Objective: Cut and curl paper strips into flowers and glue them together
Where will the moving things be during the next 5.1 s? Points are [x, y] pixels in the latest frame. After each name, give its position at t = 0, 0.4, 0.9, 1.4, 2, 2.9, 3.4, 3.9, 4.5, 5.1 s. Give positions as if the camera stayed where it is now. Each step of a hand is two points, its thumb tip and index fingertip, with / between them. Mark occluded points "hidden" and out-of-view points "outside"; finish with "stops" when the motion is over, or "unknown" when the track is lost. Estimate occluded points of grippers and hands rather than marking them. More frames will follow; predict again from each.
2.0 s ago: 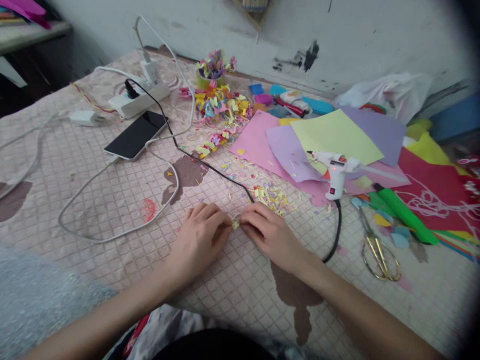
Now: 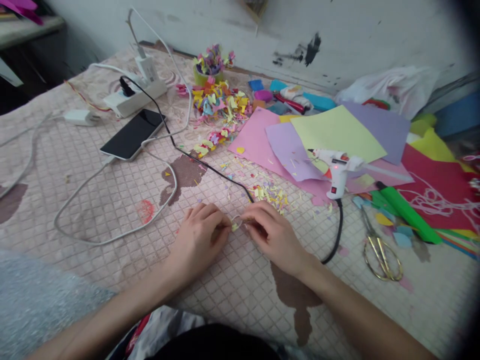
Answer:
small yellow paper flower with white string loop: [235, 225] [234, 227] [237, 226] [245, 233] [268, 223] [266, 231] [265, 227] [265, 222] [267, 230] [265, 226]
left hand: [226, 228]/[230, 231] [227, 229]/[229, 232] [228, 232]/[233, 235] [241, 239]/[240, 244] [265, 214]/[262, 221] [269, 234]/[263, 232] [270, 239]/[264, 228] [253, 224]/[261, 221] [258, 231]/[266, 226] [265, 227]/[262, 227]
right hand: [250, 224]/[239, 223] [243, 226]/[238, 230] [247, 226]/[246, 229] [255, 237]/[254, 235] [279, 230]/[272, 219] [274, 229]/[272, 222] [274, 228]/[270, 223] [274, 226]/[270, 221] [274, 228]/[271, 222] [272, 230]/[268, 222]

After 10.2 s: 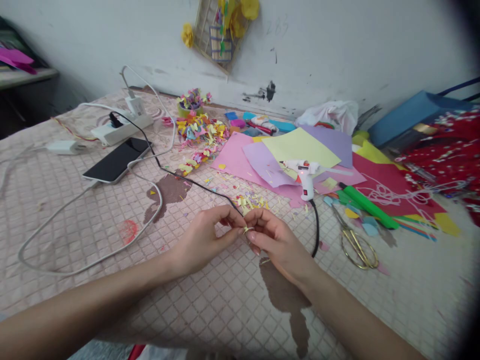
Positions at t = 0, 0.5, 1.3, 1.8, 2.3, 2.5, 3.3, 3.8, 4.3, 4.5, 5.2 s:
left hand: [239, 229]/[244, 229] [238, 230]/[244, 230] [240, 229]/[244, 230] [239, 231]/[243, 231] [243, 234]/[245, 231] [241, 233]/[246, 232] [239, 231]/[246, 230] [243, 230]/[247, 230] [244, 229]/[245, 234] [244, 230]/[245, 233] [249, 228]/[244, 231]
right hand: [247, 235]/[246, 224] [246, 237]/[246, 225] [246, 237]/[245, 224] [247, 235]/[246, 225] [248, 233]/[247, 224] [248, 232]/[248, 223] [248, 231]/[250, 223] [251, 228]/[251, 221] stops

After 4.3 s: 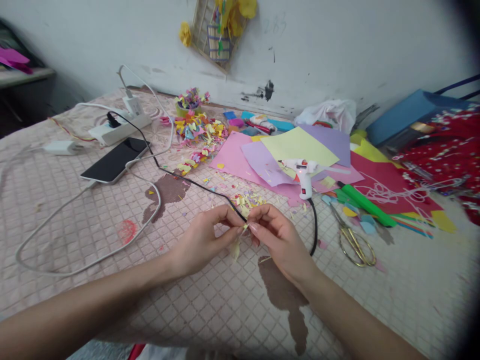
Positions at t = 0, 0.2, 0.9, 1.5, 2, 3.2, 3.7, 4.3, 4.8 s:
small yellow paper flower with white string loop: [245, 228] [245, 227] [244, 225] [243, 223] [221, 194] [214, 186] [214, 186] [216, 188] [218, 190]
white hot glue gun: [305, 171] [305, 171] [305, 171] [305, 171] [305, 172] [267, 186] [267, 186] [305, 159] [304, 164]
left hand: [243, 228]/[244, 233] [243, 229]/[244, 232] [247, 227]/[242, 230] [247, 224]/[239, 229] [221, 188]/[216, 192] [216, 185]/[213, 190] [215, 186]/[211, 190] [217, 188]/[213, 193] [218, 190]/[213, 195]
right hand: [251, 225]/[251, 220] [251, 226]/[251, 219] [251, 223]/[251, 220] [247, 219]/[248, 212] [302, 182]/[307, 179] [266, 207]/[263, 208] [265, 206]/[266, 210] [297, 172]/[298, 173] [296, 178]/[297, 173]

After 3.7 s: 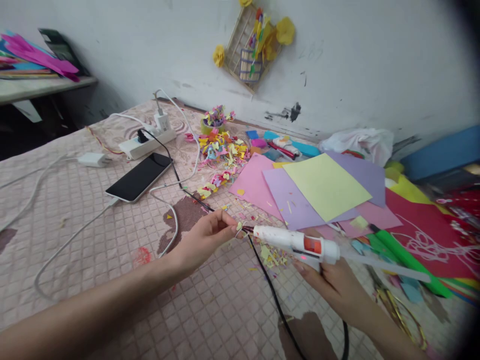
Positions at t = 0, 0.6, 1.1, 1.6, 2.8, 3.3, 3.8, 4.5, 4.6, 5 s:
small yellow paper flower with white string loop: [239, 227] [241, 229] [243, 234] [243, 239] [244, 244] [244, 246] [245, 249] [243, 246] stops
white hot glue gun: [305, 247] [343, 205] [339, 210] [329, 212] stops
left hand: [241, 228]/[235, 231] [243, 231]/[237, 234] [244, 235]/[237, 238] [244, 239]/[237, 240] [246, 245]/[240, 249] [244, 246]/[240, 250] [245, 249]/[242, 254] [237, 244]/[239, 250] [236, 244]/[239, 249] [232, 246]/[239, 248]
right hand: [295, 260]/[295, 263] [329, 214]/[327, 213] [325, 219]/[325, 211] [341, 239]/[342, 237] [248, 241]/[248, 244] [248, 239]/[248, 244] [248, 238]/[248, 246] [266, 234]/[264, 237] [257, 243]/[257, 253] [244, 249]/[247, 253]

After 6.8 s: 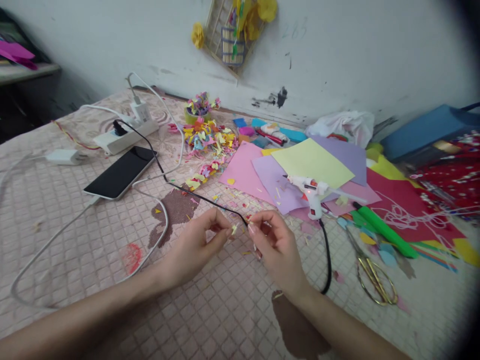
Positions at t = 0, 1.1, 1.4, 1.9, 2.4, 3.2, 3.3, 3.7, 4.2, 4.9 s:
small yellow paper flower with white string loop: [234, 229] [233, 229] [233, 229] [234, 228] [233, 229] [239, 235] [240, 236] [242, 241] [233, 229] hidden
left hand: [230, 229]/[231, 235] [235, 229]/[230, 233] [234, 229]/[229, 234] [234, 229]/[230, 234] [234, 228]/[230, 232] [236, 235]/[234, 235] [237, 237]/[237, 234] [238, 238]/[235, 227] [237, 227]/[234, 219] unknown
right hand: [251, 226]/[250, 225] [242, 233]/[236, 235] [241, 232]/[236, 234] [244, 228]/[241, 232] [262, 214]/[261, 215] [252, 233]/[250, 229] [256, 234]/[253, 229] [276, 240]/[264, 231] [321, 242]/[299, 239] unknown

